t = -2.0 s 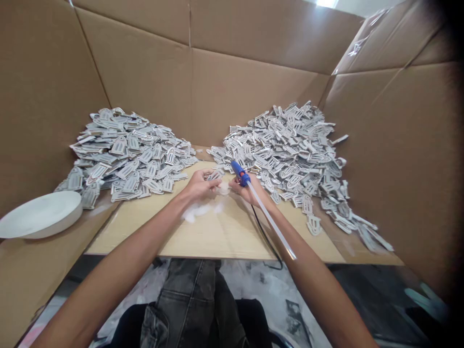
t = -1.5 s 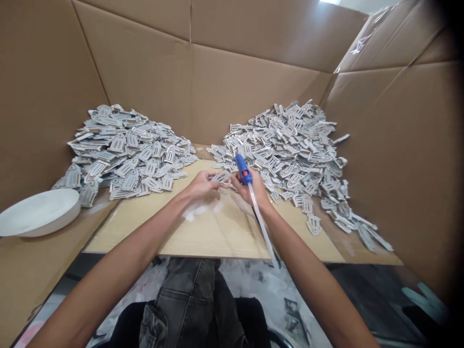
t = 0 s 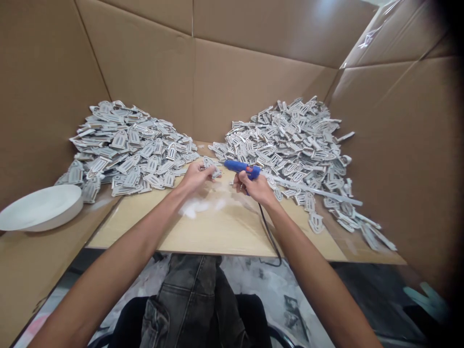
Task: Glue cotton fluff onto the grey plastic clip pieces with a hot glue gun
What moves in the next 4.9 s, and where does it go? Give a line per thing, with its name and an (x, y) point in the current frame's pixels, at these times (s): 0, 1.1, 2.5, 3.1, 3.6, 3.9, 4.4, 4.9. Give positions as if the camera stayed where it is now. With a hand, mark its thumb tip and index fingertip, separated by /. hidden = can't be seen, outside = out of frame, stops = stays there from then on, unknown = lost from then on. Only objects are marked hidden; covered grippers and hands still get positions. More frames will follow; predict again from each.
left hand: (221, 165)/(216, 169) (224, 177)/(224, 174) (219, 171)/(217, 174) (220, 171)/(217, 175) (219, 172)/(216, 176) (211, 178)/(209, 180) (182, 149)/(180, 149) (206, 209)/(207, 195)
right hand: (239, 168)/(235, 183) (233, 172)/(242, 193) (233, 172)/(237, 189) (232, 174)/(241, 192) (228, 178)/(237, 191) (234, 170)/(241, 178) (237, 165)/(243, 180) (239, 177)/(244, 179)

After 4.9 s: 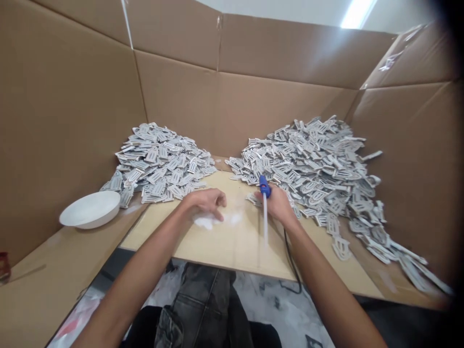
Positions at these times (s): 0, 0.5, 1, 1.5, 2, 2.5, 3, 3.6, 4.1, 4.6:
blue hot glue gun: (265, 187) (263, 188) (247, 201) (258, 190) (267, 185) (265, 185) (262, 185) (259, 185) stops
grey plastic clip piece: (254, 200) (252, 196) (225, 184) (229, 186) (232, 187) (238, 190) (241, 191) (238, 184) stops
left hand: (223, 221)/(225, 208) (241, 204)/(240, 193) (230, 184)/(225, 184) (235, 188)/(229, 185) (239, 190)/(239, 183) (243, 192)/(243, 183) (249, 192)/(245, 186) (248, 189)/(242, 187) (243, 189)/(241, 189) (241, 189)/(238, 187)
right hand: (256, 193)/(261, 194) (256, 199)/(260, 198) (244, 216)/(244, 210) (247, 202)/(251, 202) (251, 193)/(256, 197) (248, 192)/(256, 194) (247, 192)/(254, 194) (248, 186)/(254, 194) (253, 186)/(252, 204) (249, 188)/(257, 207)

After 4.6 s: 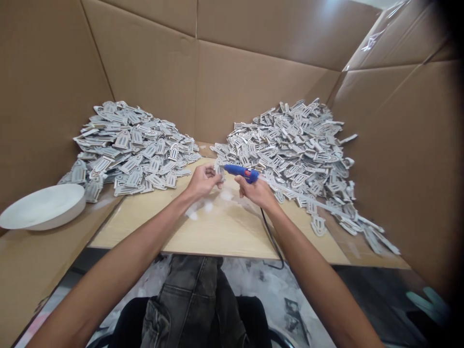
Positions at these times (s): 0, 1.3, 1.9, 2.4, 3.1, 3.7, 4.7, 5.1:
blue hot glue gun: (241, 172) (241, 173) (240, 174) (232, 179) (250, 167) (242, 178) (251, 171) (237, 174)
left hand: (225, 175)/(223, 173) (222, 170)/(218, 174) (223, 170)/(218, 176) (221, 171)/(216, 177) (188, 146)/(185, 147) (211, 205)/(210, 197) (224, 197)/(219, 196) (218, 183)/(213, 183)
right hand: (233, 174)/(242, 193) (234, 176)/(236, 189) (233, 177)/(240, 194) (224, 185)/(234, 188) (239, 168)/(245, 179) (234, 186)/(241, 186) (251, 182)/(253, 176) (227, 186)/(230, 182)

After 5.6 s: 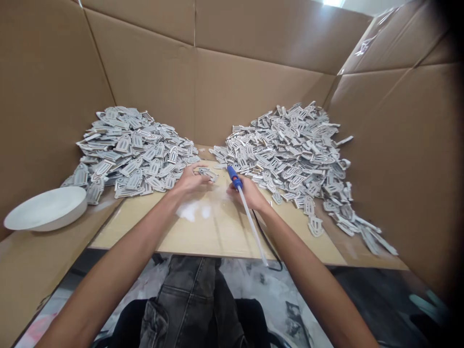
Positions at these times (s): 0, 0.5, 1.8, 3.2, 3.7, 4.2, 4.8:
blue hot glue gun: (235, 177) (234, 179) (244, 172) (243, 172) (240, 174) stops
grey plastic clip piece: (207, 174) (210, 177) (220, 176) (218, 171) stops
left hand: (214, 177)/(209, 167) (216, 176)/(211, 173) (226, 177)/(220, 170) (225, 175)/(217, 171) (222, 172)/(220, 172) (224, 179)/(222, 177) (225, 180)/(224, 176)
right hand: (230, 190)/(233, 187) (230, 193)/(232, 188) (227, 179)/(234, 181) (228, 175)/(234, 180) (235, 175)/(231, 187) (231, 176)/(228, 187) (229, 177)/(238, 195)

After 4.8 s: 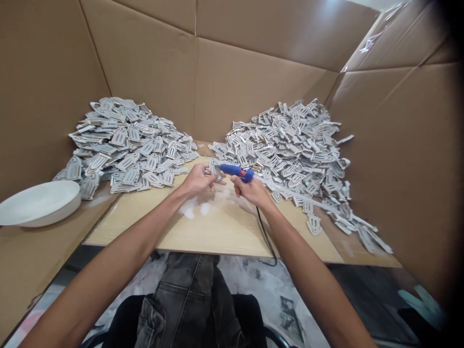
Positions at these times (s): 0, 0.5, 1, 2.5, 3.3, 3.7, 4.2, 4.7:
blue hot glue gun: (238, 172) (242, 166) (259, 163) (248, 168) (244, 169) (248, 167) stops
grey plastic clip piece: (215, 169) (217, 170) (235, 174) (220, 170) (219, 170) (212, 178) hidden hidden
left hand: (225, 177)/(224, 172) (227, 176)/(223, 175) (234, 190)/(230, 196) (220, 158)/(225, 167) (220, 161)/(223, 170) (217, 167)/(215, 176) (176, 139)/(175, 142) (185, 177)/(185, 176)
right hand: (229, 174)/(238, 193) (231, 168)/(240, 175) (239, 164)/(251, 171) (244, 165)/(239, 182) (235, 168)/(239, 189) unknown

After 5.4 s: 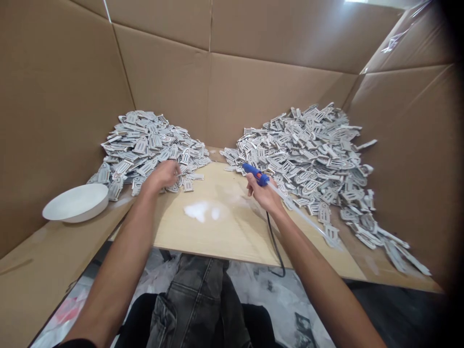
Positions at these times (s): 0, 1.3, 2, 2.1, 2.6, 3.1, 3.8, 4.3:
blue hot glue gun: (256, 174) (255, 175) (256, 176) (255, 175) (255, 176) (270, 171) (280, 178) (280, 174)
left hand: (176, 180)/(181, 176) (187, 170)/(186, 169) (182, 167)/(187, 165) (182, 166)/(186, 164) (198, 174)/(198, 175) (196, 176)/(195, 177) (195, 175)/(198, 176) (218, 173)/(217, 180)
right hand: (247, 170)/(249, 189) (245, 173)/(248, 189) (246, 172)/(249, 189) (246, 172)/(248, 189) (246, 174)/(248, 190) (262, 168)/(262, 180) (269, 185)/(280, 181) (273, 180)/(277, 177)

